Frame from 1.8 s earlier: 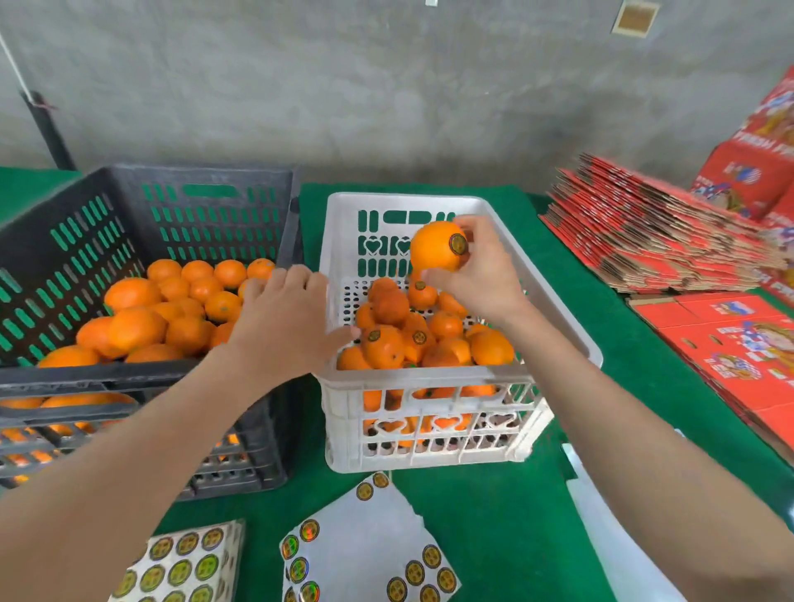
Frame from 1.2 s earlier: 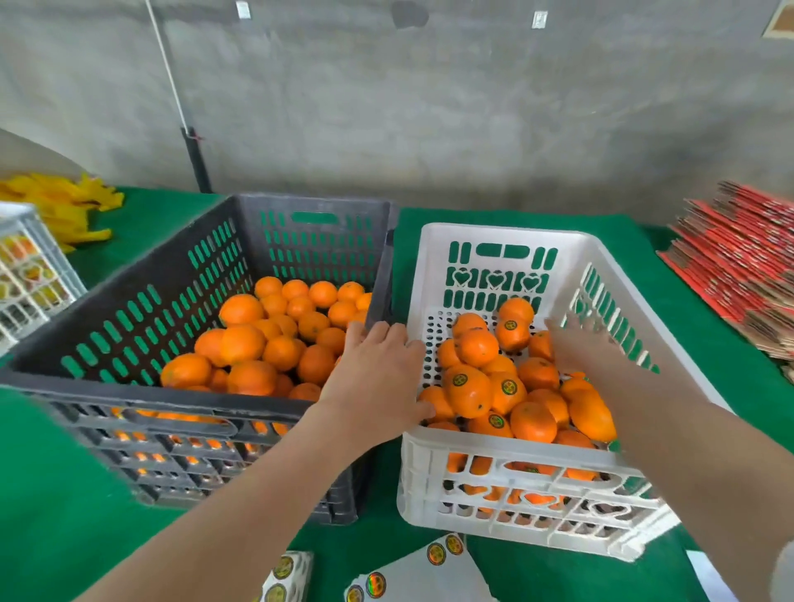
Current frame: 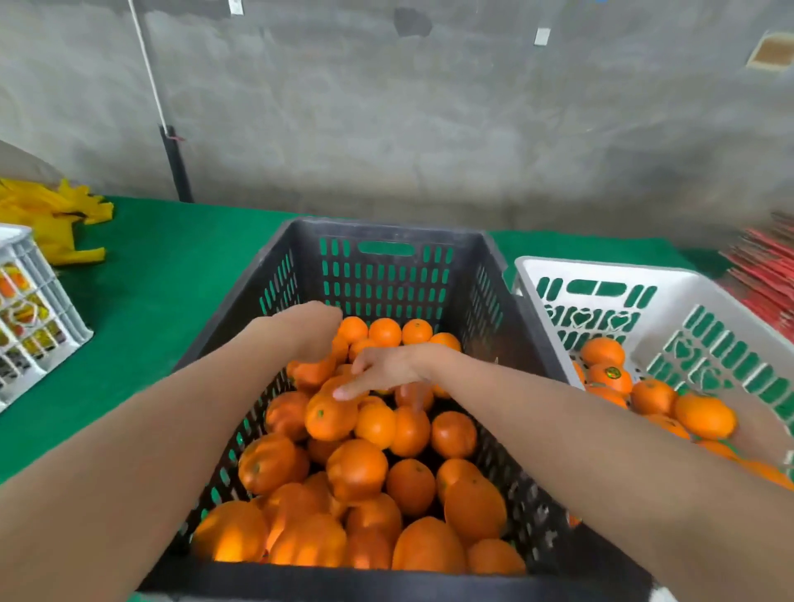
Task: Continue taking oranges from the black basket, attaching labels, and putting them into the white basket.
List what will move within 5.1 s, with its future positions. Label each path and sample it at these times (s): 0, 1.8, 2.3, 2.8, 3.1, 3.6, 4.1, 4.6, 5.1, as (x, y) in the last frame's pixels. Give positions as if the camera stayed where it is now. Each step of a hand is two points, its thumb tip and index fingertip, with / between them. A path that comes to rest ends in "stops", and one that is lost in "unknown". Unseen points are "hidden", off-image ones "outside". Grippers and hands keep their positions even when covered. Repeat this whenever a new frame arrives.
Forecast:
orange: hidden (355, 385) (445, 485) (417, 398) (499, 450) outside outside outside outside
orange: hidden (387, 353) (499, 461) (446, 478) hidden hidden hidden hidden hidden
left hand: (328, 350)/(330, 343) (353, 403)/(367, 369) (360, 591)/(385, 517) (420, 411)/(429, 360) (485, 498)/(511, 375) outside outside outside outside
right hand: (333, 395)/(352, 394) (384, 363)/(394, 337) (538, 478)/(476, 464) (461, 526)/(416, 465) (507, 433)/(462, 419) outside outside outside outside

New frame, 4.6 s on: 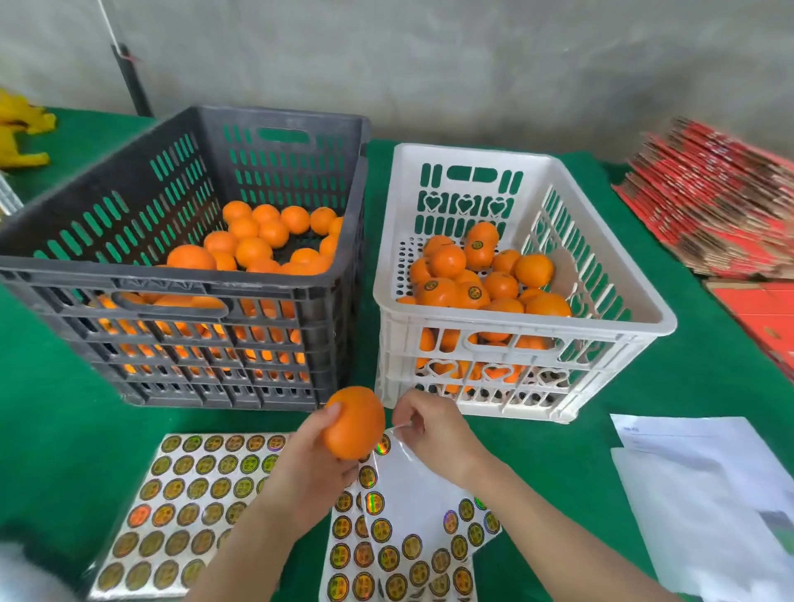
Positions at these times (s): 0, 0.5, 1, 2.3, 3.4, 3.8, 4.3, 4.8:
orange: (352, 422) (369, 421) (358, 418) (380, 409) hidden hidden hidden (526, 280)
orange: hidden hidden hidden hidden (326, 267) (324, 275) (263, 221) (378, 336)
partly used sticker sheet: (428, 511) (431, 508) (415, 519) (413, 474) stops
left hand: (346, 415)/(357, 406) (368, 405)/(374, 404) (349, 410)/(370, 404) (371, 395)/(389, 385) (208, 231)/(220, 220) (218, 225)/(224, 209) (224, 225)/(224, 209) (325, 281)/(343, 271)
right hand: (401, 425)/(394, 424) (425, 416)/(409, 420) (402, 426)/(400, 428) (389, 414)/(413, 391) (392, 171)/(399, 142) (317, 284)/(312, 259) (271, 246)/(259, 192) (391, 328)/(358, 320)

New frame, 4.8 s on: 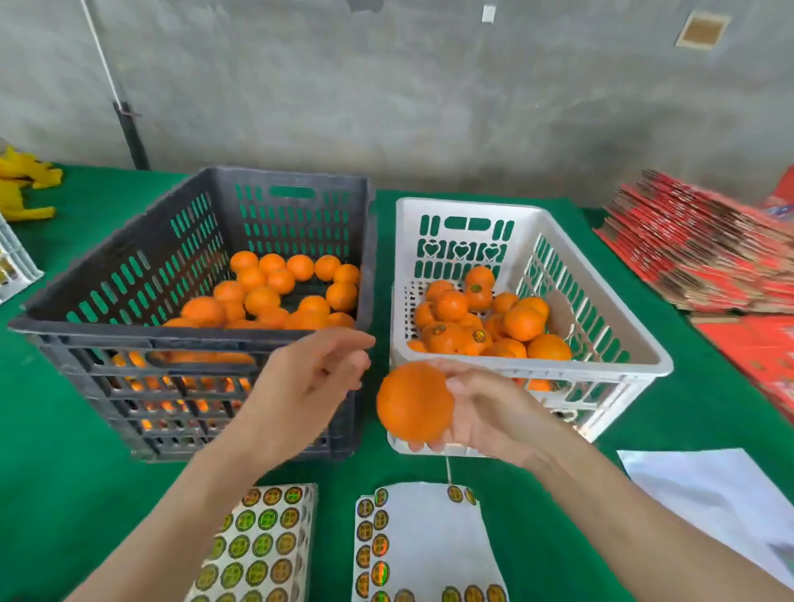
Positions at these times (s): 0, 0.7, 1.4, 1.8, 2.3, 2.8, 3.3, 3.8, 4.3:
orange: (414, 401) (342, 493) (389, 501) (383, 510) (366, 510) (385, 494) (398, 496) (528, 329) (517, 335)
partly used sticker sheet: (434, 549) (445, 583) (432, 559) (438, 564) (421, 534) stops
round gold sticker: hidden hidden hidden (394, 557) (430, 513) (403, 503) (405, 506) hidden hidden
left hand: (365, 351)/(381, 341) (367, 498)/(342, 488) (408, 505)/(402, 488) (400, 501)/(398, 498) (394, 543)/(371, 489) (382, 460)/(412, 472) (395, 461)/(413, 465) (325, 283)/(341, 280) (301, 298)/(313, 290)
right hand: (433, 396)/(390, 383) (397, 518)/(412, 495) (401, 527)/(404, 522) (399, 550)/(404, 553) (430, 514)/(428, 520) (399, 490)/(403, 498) (396, 501)/(412, 437) (533, 350)/(525, 325) (520, 346)/(518, 332)

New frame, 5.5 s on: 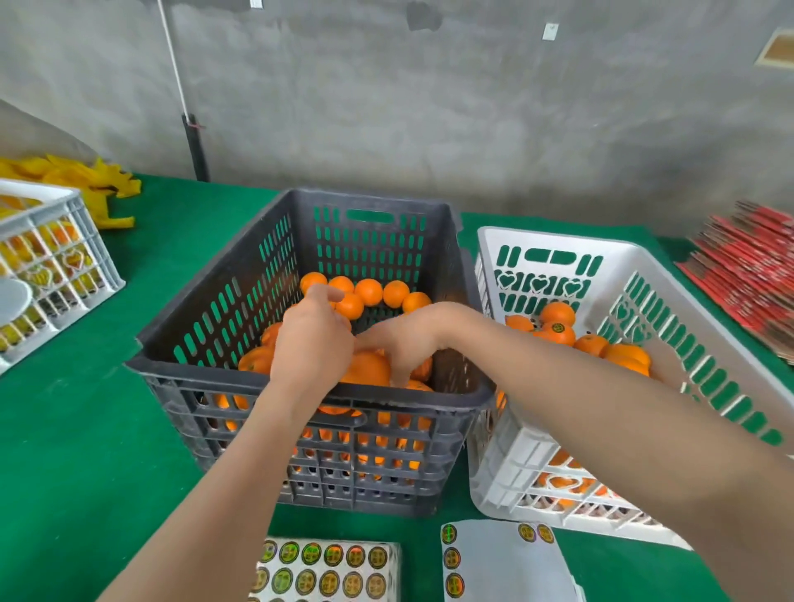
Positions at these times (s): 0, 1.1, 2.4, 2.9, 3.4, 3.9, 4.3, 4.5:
orange: (366, 370) (600, 548) (439, 568) (466, 567) (464, 570) (482, 568) (490, 577) (483, 579)
partly used sticker sheet: (506, 565) (506, 565) (506, 565) (509, 587) (533, 586) (529, 589) (544, 595) outside
left hand: (327, 308)/(332, 288) (624, 600)/(569, 507) (457, 565)/(429, 544) (486, 559)/(464, 548) (479, 555)/(469, 553) (504, 563)/(489, 553) (506, 568)/(499, 556) (508, 580)/(491, 567)
right hand: (389, 392)/(340, 359) (573, 583)/(618, 512) outside/(461, 576) outside/(484, 593) outside outside outside outside

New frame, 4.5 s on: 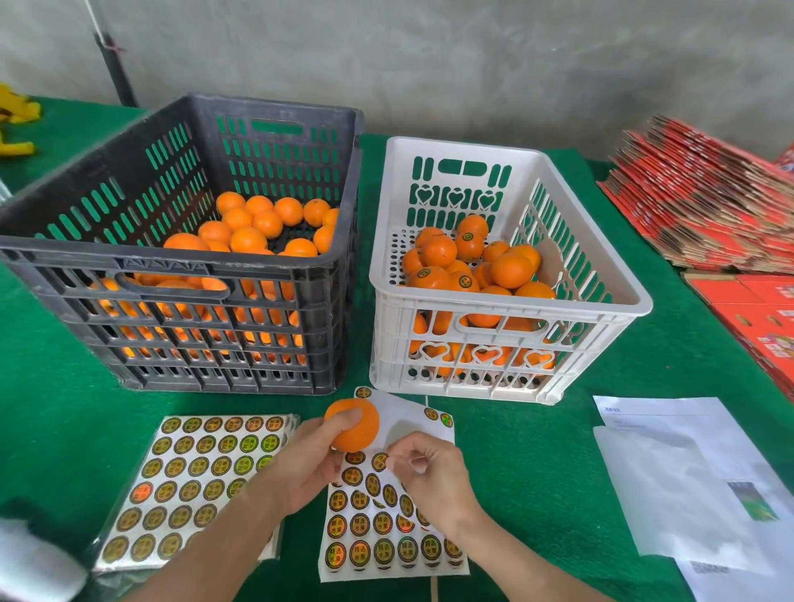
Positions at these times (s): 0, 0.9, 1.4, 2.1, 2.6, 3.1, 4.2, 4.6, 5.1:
orange: (351, 425) (353, 414) (376, 370) hidden hidden hidden hidden hidden hidden
orange: hidden hidden hidden hidden hidden hidden (324, 411) (335, 428) (341, 431)
partly used sticker sheet: (403, 449) (387, 458) (387, 458) (387, 458) (387, 458) (387, 458) (387, 458) (389, 446) (397, 452)
round gold sticker: (381, 462) (368, 420) (392, 374) hidden hidden hidden hidden hidden hidden
left hand: (364, 418)/(365, 420) (355, 391)/(371, 395) (383, 347)/(399, 353) (263, 206)/(277, 206) (202, 210)/(220, 193) (185, 207)/(186, 170) (335, 393)/(322, 408) (341, 404)/(329, 429) (350, 403)/(346, 431)
right hand: (391, 457)/(385, 462) (367, 408)/(371, 407) (358, 406)/(363, 336) (493, 305)/(491, 306) (266, 254)/(258, 247) (232, 253)/(205, 233) (377, 412)/(367, 397) (350, 467)/(349, 454) (355, 455)/(351, 461)

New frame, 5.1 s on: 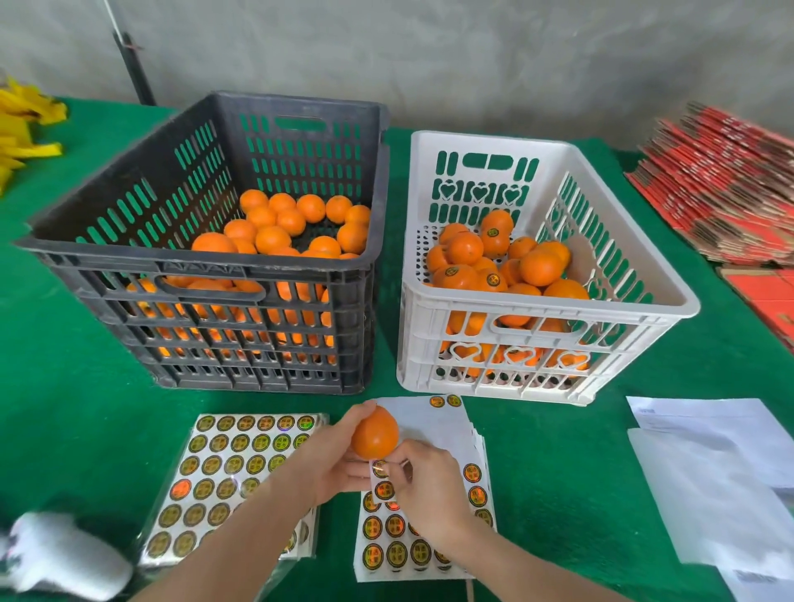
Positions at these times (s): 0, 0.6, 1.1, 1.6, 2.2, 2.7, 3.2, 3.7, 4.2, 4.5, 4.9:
orange: (373, 432) (362, 406) (374, 395) (471, 252) (525, 265) hidden hidden hidden hidden hidden hidden
orange: hidden hidden hidden hidden hidden hidden (265, 245) (410, 312) (343, 410) (363, 426) (380, 446)
partly used sticker sheet: (428, 453) (407, 453) stops
round gold sticker: (381, 468) (385, 410) (389, 402) (495, 264) hidden hidden hidden hidden hidden hidden hidden
left hand: (383, 404)/(377, 431) (363, 399)/(375, 390) (378, 394)/(391, 372) (418, 234)/(422, 221) (251, 195)/(265, 187) (202, 211)/(214, 198) (196, 213)/(200, 201) (371, 271)/(383, 297) (360, 396)/(333, 405) (385, 416)/(365, 422) (394, 433)/(393, 443)
right hand: (388, 456)/(383, 461) (382, 404)/(384, 409) (382, 396)/(391, 389) (432, 279)/(477, 214) (518, 294)/(510, 268) (288, 254)/(274, 246) (286, 261)/(245, 229) (433, 337)/(388, 279) (433, 436)/(418, 434) (423, 457)/(404, 448) (411, 461)/(399, 448)

